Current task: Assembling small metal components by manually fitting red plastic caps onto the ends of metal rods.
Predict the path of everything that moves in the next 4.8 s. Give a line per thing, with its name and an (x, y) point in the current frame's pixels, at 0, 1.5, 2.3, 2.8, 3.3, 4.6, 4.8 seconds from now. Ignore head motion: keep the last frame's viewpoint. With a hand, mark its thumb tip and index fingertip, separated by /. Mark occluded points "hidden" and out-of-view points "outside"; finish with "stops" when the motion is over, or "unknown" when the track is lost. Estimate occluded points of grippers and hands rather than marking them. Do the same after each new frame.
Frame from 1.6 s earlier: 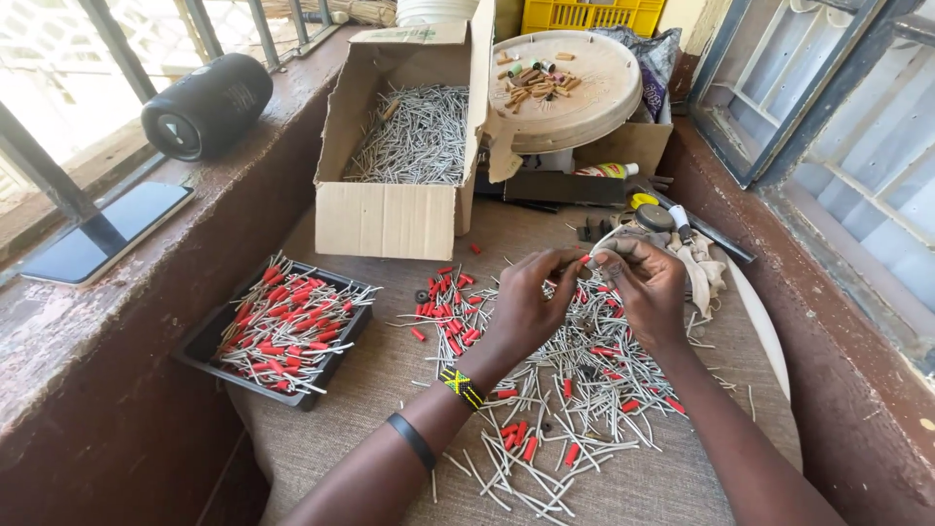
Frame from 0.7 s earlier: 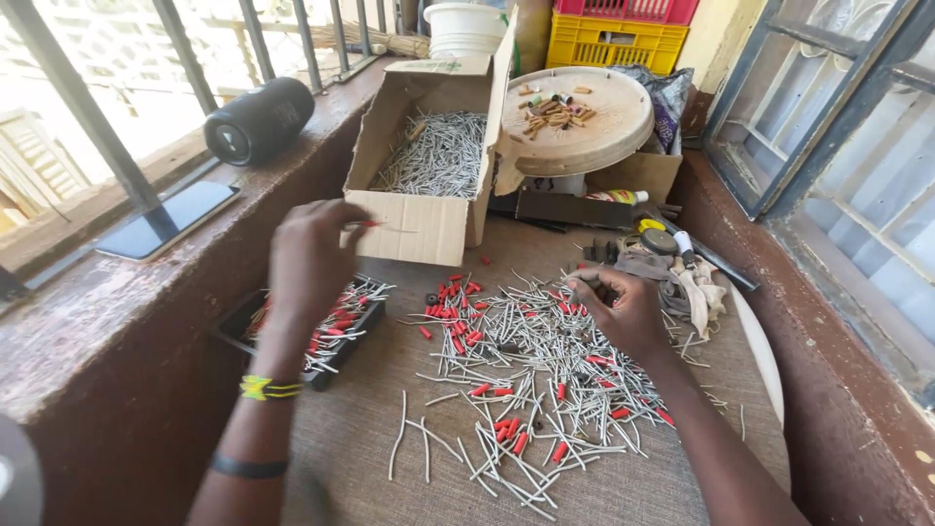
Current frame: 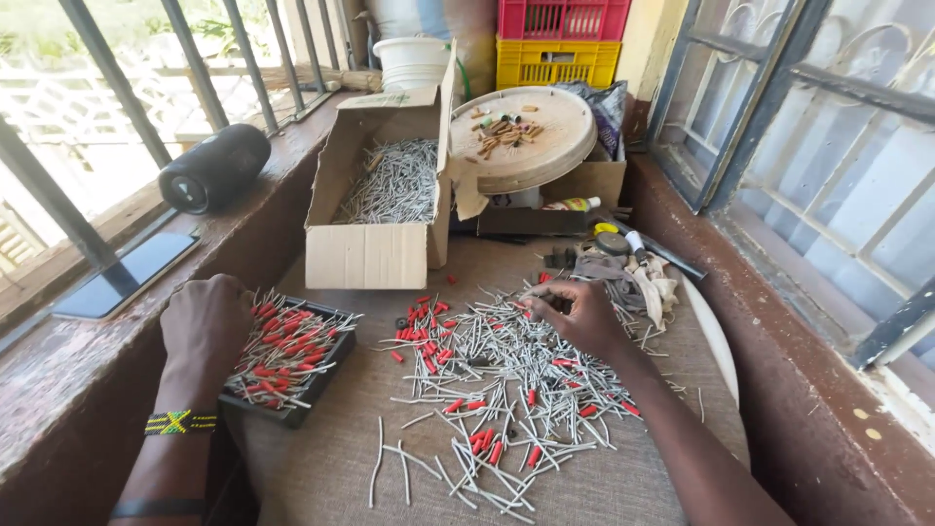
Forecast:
left hand: (250, 297)/(247, 309) (492, 284)/(496, 278) (501, 276)/(495, 260) (516, 280)/(506, 261) (514, 281)/(511, 269) (490, 267)/(491, 262) (487, 266)/(489, 261)
right hand: (532, 306)/(525, 302) (547, 299)/(539, 283) (532, 289)/(531, 254) (536, 285)/(541, 247) (535, 287)/(527, 235) (515, 348)/(518, 334) (514, 362)/(512, 351)

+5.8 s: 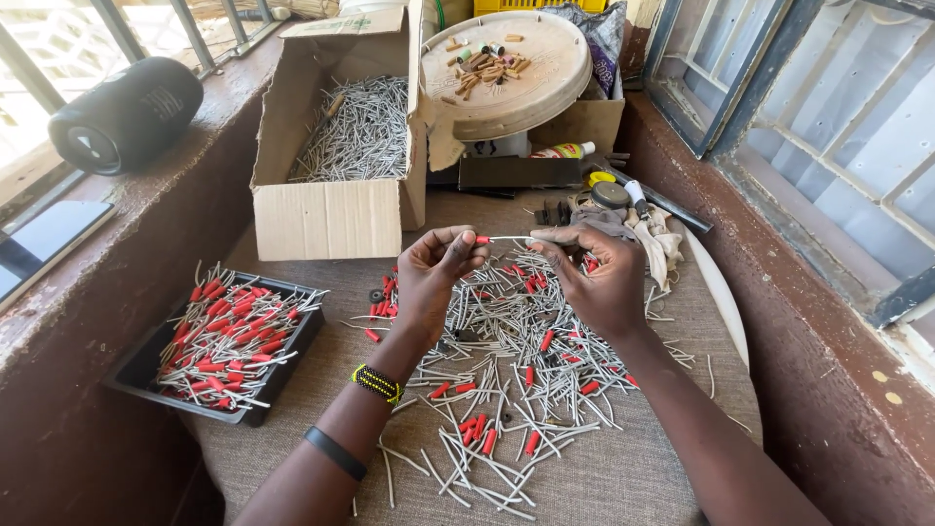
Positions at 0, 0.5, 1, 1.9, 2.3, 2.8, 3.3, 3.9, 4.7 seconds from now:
red plastic cap: (482, 240) (503, 253) (507, 250) (497, 251) (498, 248) (505, 250) (514, 251) (518, 254) (281, 242)
left hand: (471, 235)/(472, 231) (496, 249)/(497, 242) (493, 247)/(494, 241) (487, 250)/(485, 244) (491, 248)/(490, 241) (498, 251)/(496, 244) (512, 256)/(503, 246) (516, 255)/(507, 244) (280, 253)/(281, 230)
right hand: (547, 245)/(546, 244) (538, 240)/(530, 239) (523, 252)/(519, 242) (500, 329)/(499, 318) (532, 252)/(535, 241) (541, 242)/(540, 237) (534, 247)/(537, 241) (520, 256)/(534, 243) (523, 257)/(525, 251)

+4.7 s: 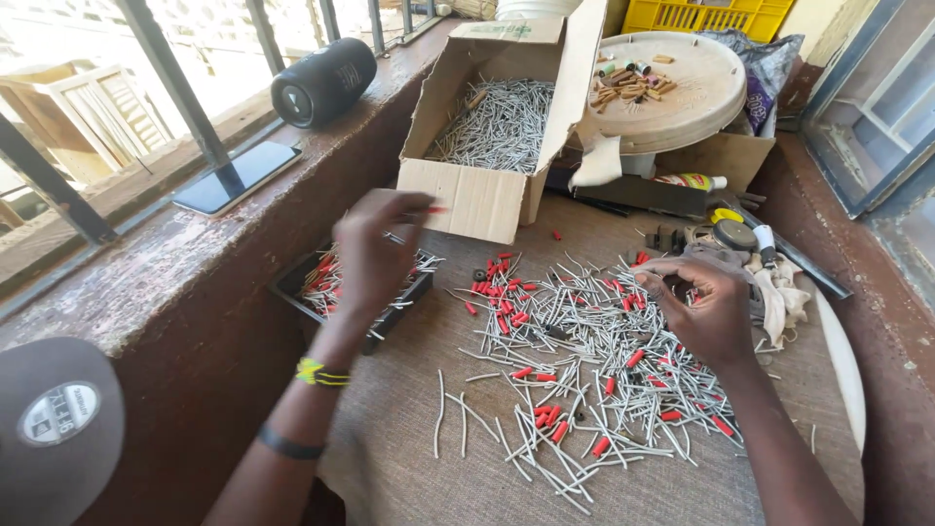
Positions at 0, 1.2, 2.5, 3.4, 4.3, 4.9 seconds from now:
left hand: (431, 218)/(438, 199) (548, 260)/(557, 261) (584, 266)/(597, 251) (612, 264)/(608, 249) (614, 272)/(608, 254) (622, 273)/(615, 262)
right hand: (641, 273)/(644, 267) (616, 328)/(621, 290) (669, 287)/(640, 270) (656, 276)/(642, 251) (642, 280)/(638, 273) (635, 292)/(637, 256)

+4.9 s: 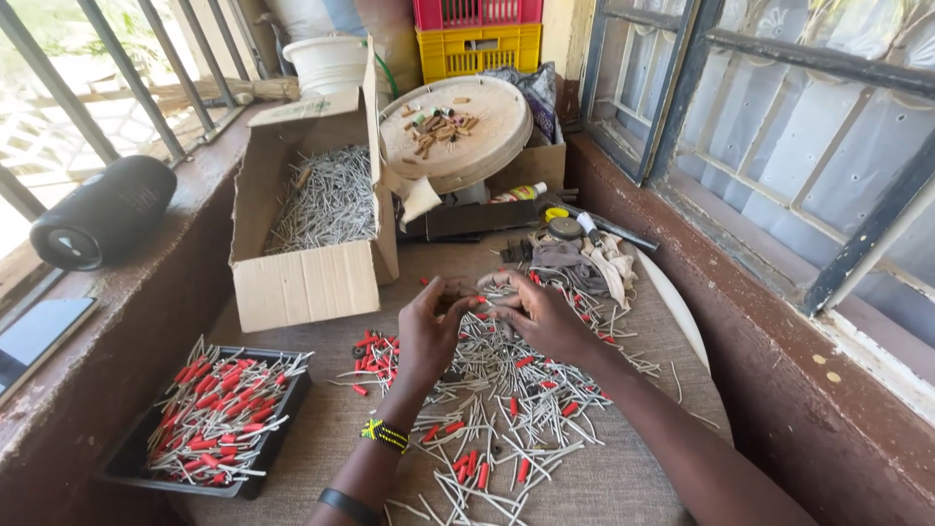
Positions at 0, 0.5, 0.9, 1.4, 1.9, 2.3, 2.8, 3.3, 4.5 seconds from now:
red plastic cap: (479, 300) (482, 305) (479, 306) (477, 306) (469, 296) (463, 288) (464, 284) hidden hidden
left hand: (478, 301)/(469, 293) (488, 310)/(484, 297) (470, 295)/(468, 303) (473, 300)/(475, 306) (471, 293)/(476, 309) (472, 293)/(477, 286) (472, 290)/(484, 286) (458, 282)/(473, 290) (472, 282)/(485, 288)
right hand: (494, 314)/(484, 281) (503, 303)/(489, 264) (500, 297)/(490, 288) (491, 298)/(478, 296) (498, 306)/(472, 306) (505, 289)/(493, 280) (486, 299)/(481, 287) (483, 310)/(469, 304) (476, 315)/(464, 315)

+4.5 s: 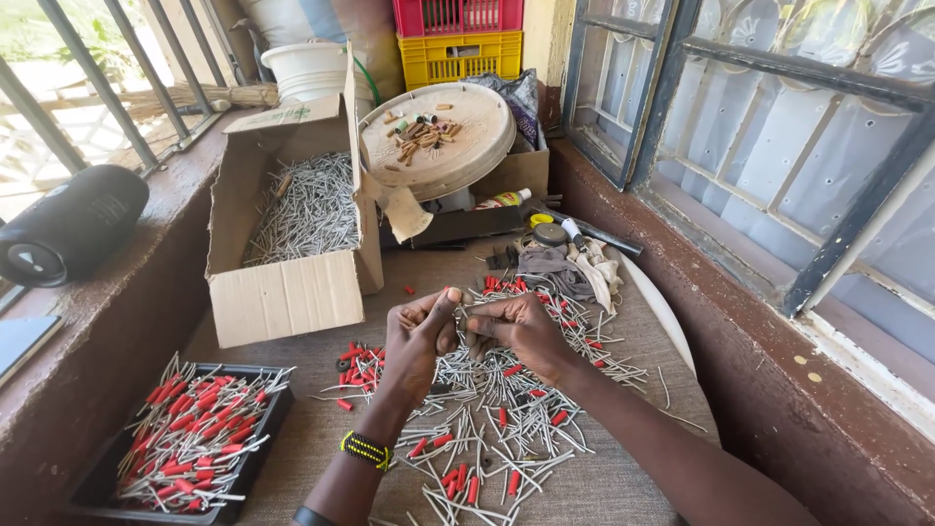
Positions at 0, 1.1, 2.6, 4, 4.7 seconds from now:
red plastic cap: hidden hidden (413, 349) (425, 352) (434, 355)
left hand: (464, 290)/(476, 295) (377, 265)/(398, 273) (398, 347)/(418, 337) (416, 358)/(429, 343) (426, 362)/(433, 342)
right hand: (468, 323)/(456, 324) (470, 393)/(469, 384) (454, 350)/(446, 342) (447, 349)/(453, 339) (448, 353)/(456, 349)

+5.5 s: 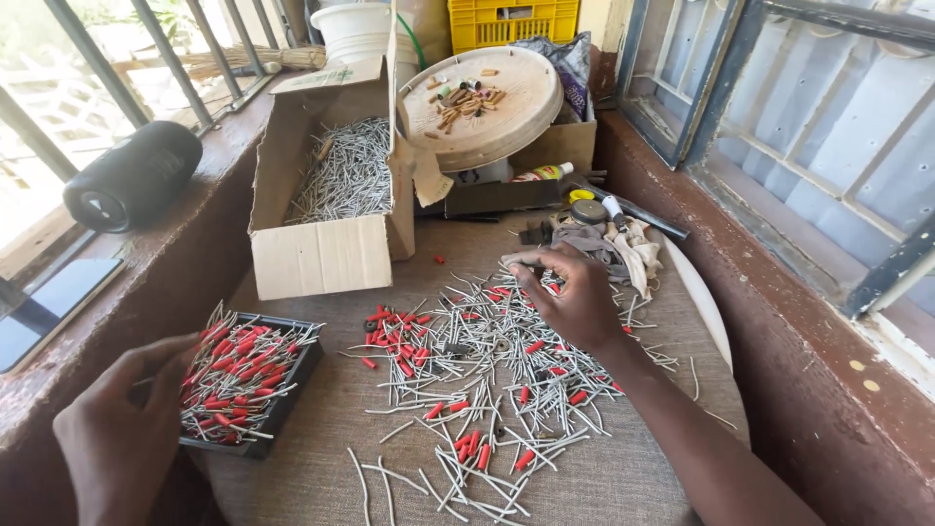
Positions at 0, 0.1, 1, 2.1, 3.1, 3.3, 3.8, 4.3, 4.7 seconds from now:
left hand: (187, 354)/(194, 342) (180, 380)/(187, 369) (454, 352)/(472, 347) (473, 293)/(477, 289) (450, 285)/(451, 268) (458, 293)/(459, 275) (460, 296)/(463, 277) (459, 296)/(461, 276) (449, 280)/(449, 266)
right hand: (516, 272)/(514, 258) (513, 273)/(511, 261) (494, 351)/(494, 344) (500, 293)/(494, 285) (498, 345)/(490, 337) (498, 350)/(492, 341) (476, 362)/(485, 356) (476, 365)/(480, 351) (501, 284)/(495, 278)

